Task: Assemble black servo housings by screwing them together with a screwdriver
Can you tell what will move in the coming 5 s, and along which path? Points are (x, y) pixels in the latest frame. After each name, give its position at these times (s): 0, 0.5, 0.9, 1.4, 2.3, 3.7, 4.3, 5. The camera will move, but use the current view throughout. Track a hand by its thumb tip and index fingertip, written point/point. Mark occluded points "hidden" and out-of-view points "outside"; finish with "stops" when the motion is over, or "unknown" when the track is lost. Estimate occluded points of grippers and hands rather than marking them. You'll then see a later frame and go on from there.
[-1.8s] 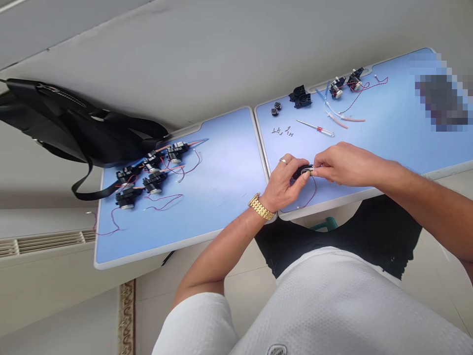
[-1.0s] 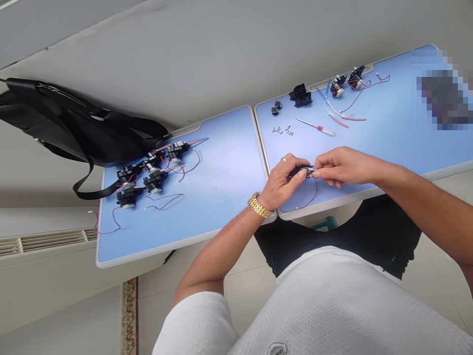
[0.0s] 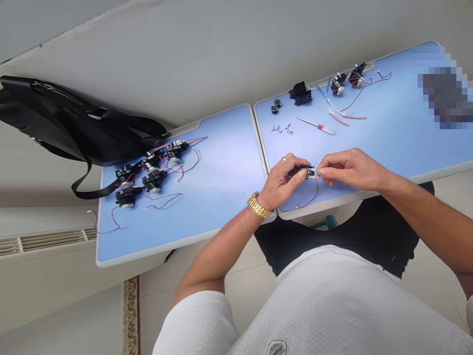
right hand: (317, 175)/(322, 181) (317, 175)/(321, 183) (315, 178)/(321, 183) (310, 174)/(313, 173) (312, 176)/(317, 182) (314, 177)/(313, 181) (315, 178)/(311, 181) (317, 180)/(313, 184)

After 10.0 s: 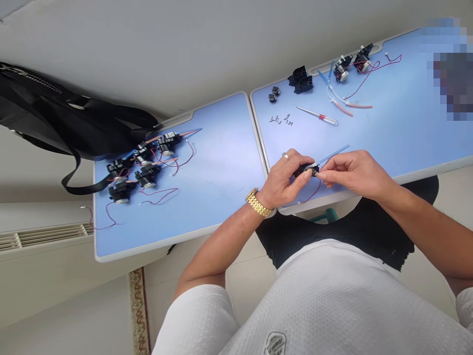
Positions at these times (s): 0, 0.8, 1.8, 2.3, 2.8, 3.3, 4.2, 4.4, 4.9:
left hand: (312, 174)/(314, 165) (310, 176)/(315, 167) (309, 176)/(316, 165) (311, 177)/(316, 166) (308, 172)/(314, 162) (307, 165)/(310, 160) (310, 172)/(314, 163) (312, 173)/(314, 165) (316, 179)/(312, 167)
right hand: (310, 177)/(321, 181) (319, 178)/(324, 186) (321, 178)/(325, 188) (321, 179)/(326, 189) (321, 177)/(320, 187) (319, 174)/(314, 179) (319, 174)/(321, 179) (319, 175)/(320, 182) (315, 177)/(320, 184)

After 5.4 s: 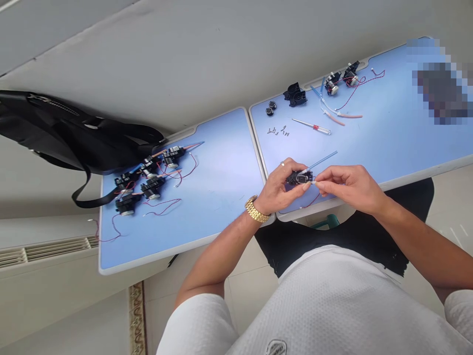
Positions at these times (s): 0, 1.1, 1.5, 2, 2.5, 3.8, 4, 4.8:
right hand: (314, 186)/(316, 190) (318, 185)/(316, 192) (309, 187)/(316, 191) (312, 188)/(315, 189) (318, 185)/(320, 191) (333, 161)/(324, 142) (320, 166)/(306, 161) (322, 176)/(325, 186)

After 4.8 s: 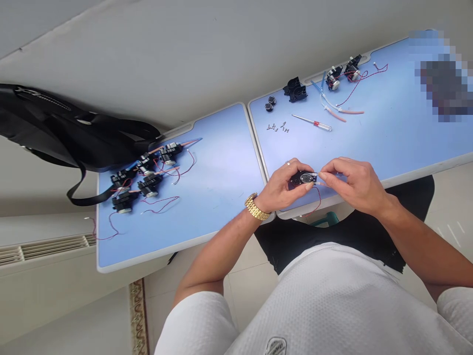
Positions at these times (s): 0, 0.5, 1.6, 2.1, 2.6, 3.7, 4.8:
black servo housing with red wire and blue and orange tubes: (304, 178) (304, 178) (300, 173) (294, 169) (294, 169) (294, 167) (296, 175)
left hand: (315, 186)/(313, 174) (315, 187)/(313, 174) (305, 171)/(308, 170) (299, 166)/(301, 166) (298, 164)/(301, 167) (297, 162)/(299, 164) (314, 182)/(309, 168)
right hand: (323, 173)/(325, 183) (322, 175)/(327, 185) (310, 170)/(313, 180) (312, 170)/(308, 158) (312, 174)/(306, 174) (328, 169)/(319, 168) (308, 195)/(298, 173)

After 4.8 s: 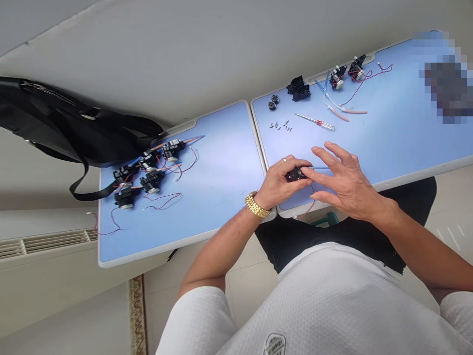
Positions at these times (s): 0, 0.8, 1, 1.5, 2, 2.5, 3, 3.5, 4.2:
black servo housing with red wire and blue and orange tubes: (298, 174) (288, 166) (262, 146) (284, 163) (283, 161) (284, 163) stops
small screwdriver with clear and red handle: (316, 121) (316, 121) (316, 122) (313, 113) (312, 77) (294, 93) (281, 116) stops
left hand: (316, 182)/(311, 168) (294, 162)/(298, 159) (262, 140)/(269, 139) (290, 158)/(295, 160) (295, 165)/(295, 157) (298, 168)/(297, 159) stops
right hand: (310, 195)/(300, 172) (329, 140)/(321, 123) (325, 130)/(322, 123) (322, 123)/(324, 120) (314, 81)/(321, 74) (300, 94)/(300, 89) (289, 118)/(284, 114) stops

